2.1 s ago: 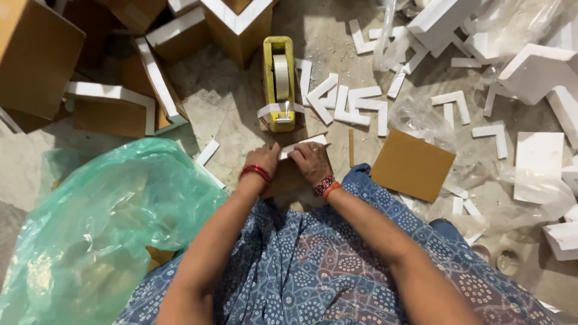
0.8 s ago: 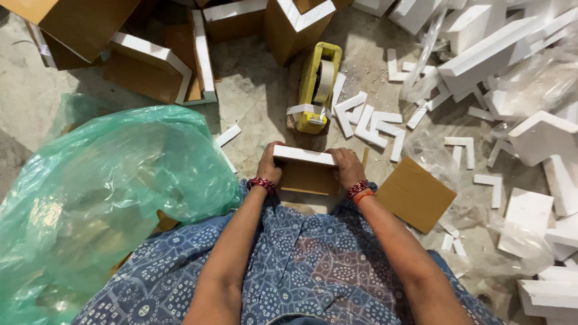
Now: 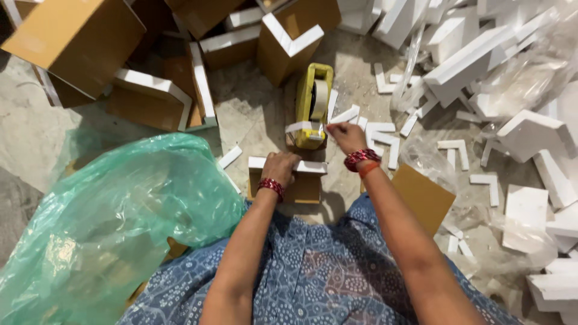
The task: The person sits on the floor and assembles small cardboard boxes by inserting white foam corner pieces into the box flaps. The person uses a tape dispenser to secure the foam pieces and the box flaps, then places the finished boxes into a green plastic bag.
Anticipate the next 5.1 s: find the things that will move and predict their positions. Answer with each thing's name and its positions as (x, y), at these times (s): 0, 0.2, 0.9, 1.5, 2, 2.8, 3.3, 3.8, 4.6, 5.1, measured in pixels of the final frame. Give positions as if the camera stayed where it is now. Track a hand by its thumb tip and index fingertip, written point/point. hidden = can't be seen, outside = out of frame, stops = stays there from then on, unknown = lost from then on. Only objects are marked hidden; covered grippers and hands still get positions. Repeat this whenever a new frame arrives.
cardboard-lined white foam corner piece: (289, 179) (289, 177) (290, 177) (288, 192) (288, 186) (327, 186) (332, 185) (326, 180) (325, 190) (323, 179)
left hand: (291, 174)/(298, 161) (292, 173)/(298, 162) (292, 174)/(298, 161) (290, 180)/(299, 167) (291, 177)/(299, 172) (302, 175)/(305, 158) (304, 179)/(306, 158) (301, 175)/(300, 163) (301, 181)/(301, 173) (307, 169)/(303, 156)
right hand: (330, 127)/(330, 129) (319, 125)/(322, 132) (320, 180)/(325, 175) (313, 171)/(319, 172) (322, 159)/(325, 157) (325, 123)/(328, 127) (313, 182)/(310, 183) (326, 166)/(329, 167) (320, 165)/(322, 161) (339, 173)/(336, 164)

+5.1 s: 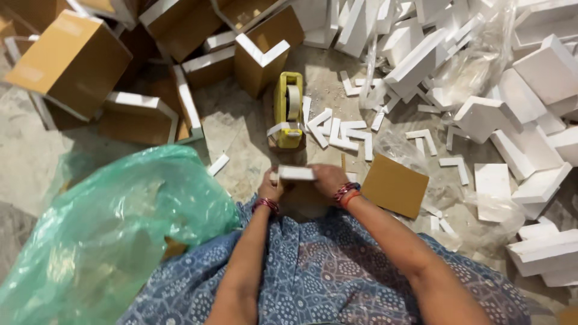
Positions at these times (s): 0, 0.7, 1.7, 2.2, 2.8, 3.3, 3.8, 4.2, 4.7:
cardboard-lined white foam corner piece: (303, 188) (266, 186) (270, 189) (273, 193) (270, 198) (273, 200) (300, 188) (312, 185) (311, 189)
left hand: (287, 181)/(281, 170) (264, 179)/(272, 165) (269, 180)/(278, 165) (269, 185)/(280, 171) (271, 189)/(281, 180) (251, 177)/(255, 177) (269, 177)/(271, 166) (279, 181)/(284, 167) (285, 186)/(280, 170)
right hand: (316, 179)/(312, 172) (302, 140)/(303, 140) (299, 186)/(306, 182) (289, 154)/(285, 157) (288, 186)/(289, 185) (298, 199)/(296, 182) (286, 127)/(290, 132) (297, 193)/(295, 194) (298, 192)/(298, 192)

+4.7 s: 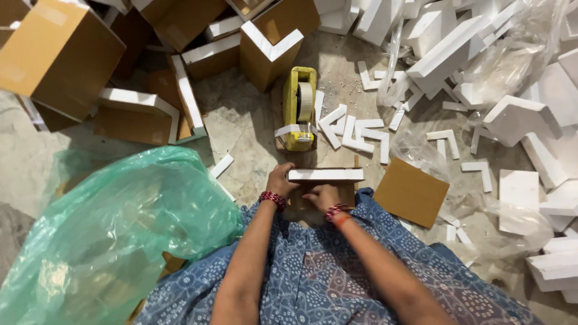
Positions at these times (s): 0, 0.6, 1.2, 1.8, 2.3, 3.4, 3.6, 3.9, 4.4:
green plastic bag: (113, 235) (113, 235) (113, 235) (105, 315) (112, 293) (112, 288) (105, 286) (112, 268) outside
stack of creased cardboard sheets: hidden hidden hidden hidden (155, 272) (154, 268) (124, 296) outside outside
left hand: (296, 183)/(292, 165) (291, 184)/(293, 172) (294, 184)/(294, 172) (195, 277)/(204, 263) (130, 276)/(117, 273) (127, 250)/(111, 252) (67, 309)/(42, 301) outside outside
right hand: (310, 190)/(310, 189) (301, 168)/(304, 164) (323, 181)/(316, 164) (332, 187)/(319, 171) (221, 272)/(206, 272) (186, 272)/(162, 237) (198, 212)/(198, 203) (221, 183)/(215, 168) (136, 300)/(104, 265)

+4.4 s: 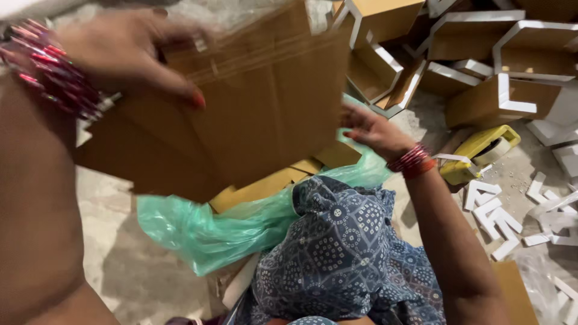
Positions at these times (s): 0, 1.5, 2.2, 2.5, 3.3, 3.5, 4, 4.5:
stack of creased cardboard sheets: (235, 108) (498, 224) (484, 314) outside outside outside outside outside
left hand: (192, 97)/(204, 41) (467, 190)/(455, 169) (443, 282)/(448, 244) (437, 302)/(450, 276) (416, 324)/(433, 285) (402, 293)/(417, 279) (389, 251)/(398, 235) (388, 246)/(398, 233)
right hand: (350, 136)/(337, 112) (469, 324)/(462, 320) outside outside outside outside outside outside

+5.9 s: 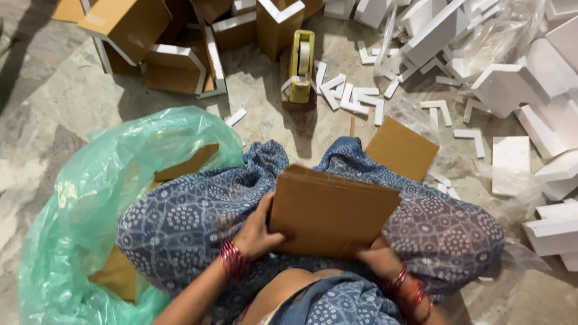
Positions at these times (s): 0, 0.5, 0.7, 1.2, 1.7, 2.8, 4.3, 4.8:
stack of creased cardboard sheets: (330, 214) (338, 218) (347, 201) (359, 185) (345, 235) (313, 102) (291, 165) (288, 165)
white foam corner piece: hidden hidden hidden hidden hidden hidden (411, 68) (348, 158)
left hand: (295, 238)/(286, 190) (306, 231)/(288, 203) (305, 228)/(271, 178) (303, 212)/(277, 162) (302, 272)/(294, 238) (277, 148)/(264, 134) (278, 166)/(282, 130) (271, 159)/(279, 135)
right hand: (348, 249)/(347, 237) (352, 249)/(353, 239) (364, 235)/(364, 223) (371, 214)/(376, 197) (397, 260)/(394, 210) (405, 129)/(421, 77) (406, 99)/(404, 87) (348, 155)/(358, 134)

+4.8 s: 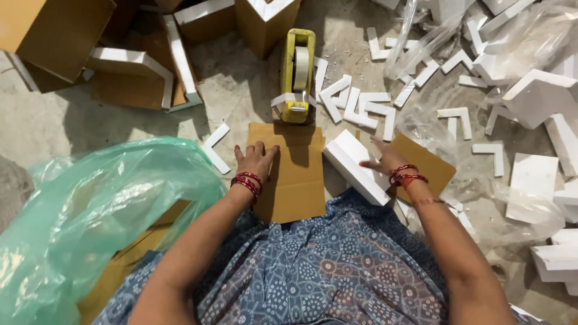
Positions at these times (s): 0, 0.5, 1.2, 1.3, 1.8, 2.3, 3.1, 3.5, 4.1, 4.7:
stack of creased cardboard sheets: (287, 173) (292, 165) (288, 136) stops
white foam corner piece: (359, 167) (365, 154) (282, 177) (284, 175) (298, 166) (298, 166) (293, 159) (294, 158) (285, 153) (281, 152)
small brown cardboard sheet: (424, 169) (424, 169) (424, 169) (424, 169) (424, 160) (406, 170) (284, 183) (289, 179) (289, 176) (286, 171)
left hand: (268, 176)/(276, 146) (270, 143)/(272, 126) (281, 150)/(276, 147) (280, 165)/(275, 151) (279, 157)/(278, 142) (281, 158)/(278, 144) (288, 165)/(284, 146) (279, 155)/(284, 145) (289, 151)/(294, 147) (288, 160)/(298, 141)
right hand: (360, 166)/(372, 136) (396, 155)/(407, 140) (291, 168)/(290, 139) (293, 162)/(287, 141) (400, 153)/(412, 129) (412, 179)/(432, 163) (298, 172)/(294, 165) (299, 166)/(296, 162) (305, 153)/(303, 148) (309, 114)/(315, 120)

